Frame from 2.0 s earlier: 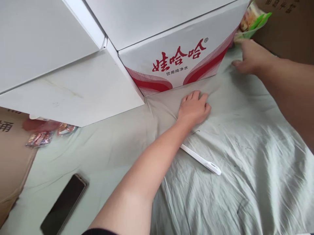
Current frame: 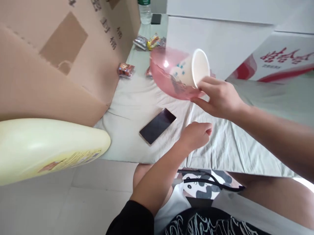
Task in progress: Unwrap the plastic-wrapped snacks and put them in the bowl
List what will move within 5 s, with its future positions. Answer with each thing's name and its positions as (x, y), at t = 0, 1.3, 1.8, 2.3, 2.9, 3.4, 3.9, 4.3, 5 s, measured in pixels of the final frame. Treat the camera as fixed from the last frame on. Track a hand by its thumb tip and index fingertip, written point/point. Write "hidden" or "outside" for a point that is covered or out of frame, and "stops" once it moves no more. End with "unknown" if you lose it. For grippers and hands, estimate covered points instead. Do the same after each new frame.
pink plastic bowl: (176, 76) (250, 91) stops
white paper cup with blue print: (192, 69) hidden hidden (199, 83) stops
white utility knife: (260, 124) (260, 124) (260, 124) (260, 124) (260, 124) (260, 124) (260, 124) (255, 126) (253, 129)
blue and red snack packets: (149, 72) (149, 72) hidden hidden (224, 117) (240, 119) (224, 124) (220, 123) (218, 118)
red-brown snack packets: (126, 70) (126, 70) (126, 70) (130, 75) (213, 113) (245, 102) stops
clear plastic wrap: (149, 72) (149, 72) hidden hidden (224, 117) (237, 120) (221, 124) (218, 123) (215, 118)
clear plastic wrap: (126, 70) (126, 70) (126, 70) (130, 75) (213, 113) (245, 102) stops
left hand: (202, 136)/(206, 137) (213, 140)/(214, 141) (188, 123)/(192, 124) (190, 124)/(191, 124) (203, 117)/(203, 107) (230, 122)/(223, 107) (225, 123)/(212, 109) (218, 130)/(217, 115) (216, 126)/(214, 110)
right hand: (191, 97)/(193, 96) (169, 90)/(163, 84) (133, 67)/(127, 63) (132, 81)/(127, 74) (214, 125)/(221, 110) (257, 119)/(249, 114) (260, 126)/(259, 120) (256, 129)/(252, 127) (249, 129)/(242, 128)

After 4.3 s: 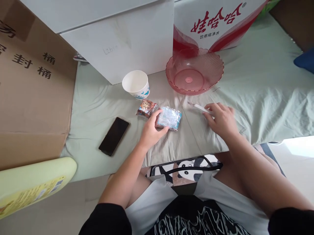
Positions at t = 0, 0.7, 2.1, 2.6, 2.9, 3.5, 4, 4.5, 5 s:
white utility knife: (204, 109) (197, 115) (212, 111) stops
blue and red snack packets: (169, 118) (166, 114) (172, 123) (173, 121) (171, 121) (170, 122) (176, 119) (206, 76) (192, 79)
clear plastic wrap: (169, 118) (166, 113) (163, 123) (171, 137) (165, 138) (162, 140) (161, 137) (165, 127) (165, 138)
left hand: (166, 126)/(162, 111) (165, 122)/(158, 108) (149, 121)/(151, 121) (161, 157)/(162, 160) (158, 133)/(154, 124) (157, 120)/(157, 122) (154, 117)/(154, 121) (152, 116)/(147, 122) (154, 123)/(152, 125)
right hand: (204, 112)/(203, 111) (196, 115)/(193, 115) (187, 116)/(185, 116) (193, 129)/(185, 130) (180, 127)/(176, 121) (175, 128)/(170, 118) (175, 123)/(168, 112) (202, 80)/(201, 72) (189, 141)/(181, 132)

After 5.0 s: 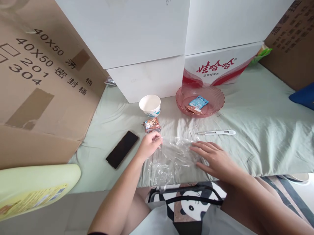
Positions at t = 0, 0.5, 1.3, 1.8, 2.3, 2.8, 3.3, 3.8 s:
clear plastic wrap: (172, 155) (178, 147) (181, 145) (181, 156) (181, 148) (180, 147) (191, 154) (193, 152)
left hand: (163, 139)/(161, 141) (161, 133)/(162, 136) (174, 155)/(179, 154) (150, 152)/(154, 154) (160, 152)/(162, 153) (157, 148)/(157, 151) (165, 154)/(165, 155) (165, 157)/(164, 161)
right hand: (196, 162)/(189, 151) (207, 153)/(203, 139) (204, 162)/(197, 147) (212, 156)/(205, 148) (208, 157)/(206, 155) (206, 151)/(200, 145) (209, 169)/(210, 145) (223, 143)/(219, 140)

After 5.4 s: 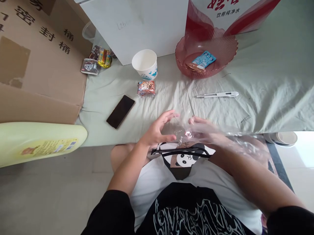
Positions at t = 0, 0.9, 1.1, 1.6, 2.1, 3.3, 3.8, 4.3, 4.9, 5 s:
red-brown snack packets: (146, 88) (146, 88) (146, 88) (146, 88) (146, 88) (146, 88) (146, 88) (146, 88) (147, 89) (154, 94)
clear plastic wrap: (206, 137) (183, 136) (182, 133) (175, 122) (180, 123) (175, 125) (135, 64) (146, 67) hidden hidden
clear plastic wrap: (146, 88) (146, 88) (146, 88) (146, 88) (146, 88) (146, 88) (146, 88) (146, 88) (148, 91) (154, 94)
left hand: (176, 140)/(176, 113) (179, 129)/(179, 119) (171, 116)/(173, 115) (165, 118)/(159, 111) (170, 118)/(171, 114) (174, 130)/(173, 118) (134, 71)/(133, 69) (149, 64)/(152, 67) (150, 93)/(150, 84) (148, 92)/(153, 89)
right hand: (188, 129)/(192, 128) (182, 124)/(184, 124) (191, 114)/(190, 114) (184, 123)/(186, 110) (185, 119)/(190, 118) (174, 130)/(179, 130) (177, 104)/(176, 103) (178, 105)/(176, 102) (208, 97)/(202, 90) (211, 99)/(206, 91)

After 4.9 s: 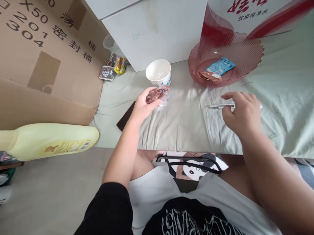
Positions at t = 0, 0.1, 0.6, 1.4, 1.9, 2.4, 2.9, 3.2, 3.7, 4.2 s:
white utility knife: (231, 106) (231, 106) (206, 102) (192, 109) (186, 112) (201, 104) (212, 110) stops
red-brown snack packets: (156, 97) (164, 102) (177, 110) (178, 109) (170, 110) (166, 106) (179, 113) (180, 115) (173, 108) (172, 108)
clear plastic wrap: (158, 98) (164, 102) (177, 110) (178, 109) (171, 109) (166, 105) (173, 112) (175, 115) (178, 104) (179, 102)
left hand: (159, 101)/(160, 92) (157, 101)/(162, 97) (169, 122)/(179, 104) (181, 116)/(174, 97) (175, 114)/(170, 97) (169, 110)/(159, 94) (161, 107)/(160, 108) (168, 113)/(166, 109) (150, 111)/(150, 106) (162, 118)/(163, 115)
right hand: (224, 108)/(217, 100) (228, 110)/(221, 100) (205, 105)/(201, 104) (183, 113)/(187, 114) (185, 114)/(180, 110) (202, 107)/(197, 103) (184, 118)/(179, 106) (181, 118)/(179, 112) (208, 104)/(208, 104) (189, 116)/(181, 105)

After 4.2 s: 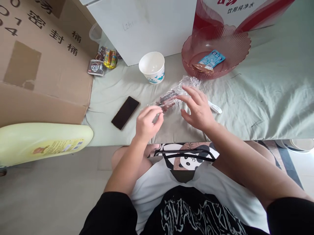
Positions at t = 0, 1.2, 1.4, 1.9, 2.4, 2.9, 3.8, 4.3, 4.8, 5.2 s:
red-brown snack packets: (168, 101) (171, 109) (173, 109) (185, 103) (224, 48) (215, 60) stops
clear plastic wrap: (174, 95) (166, 119) (165, 110) (169, 108) (172, 109) (162, 100) (172, 117) (181, 113) (179, 119) (181, 117)
left hand: (158, 111)/(159, 108) (163, 111)/(159, 119) (161, 108)/(159, 119) (155, 101)/(157, 106) (157, 102)/(153, 110) (159, 105)/(152, 115) (139, 103)/(137, 109) (157, 133)/(163, 118) (147, 112)/(146, 118) (159, 132)/(161, 114)
right hand: (184, 108)/(176, 97) (176, 122)/(173, 108) (173, 123)/(170, 107) (183, 111)/(182, 98) (214, 61)/(221, 43) (191, 124)/(178, 115) (204, 116)/(205, 119) (208, 117)/(206, 115) (200, 119)/(199, 106) (208, 108)/(206, 119)

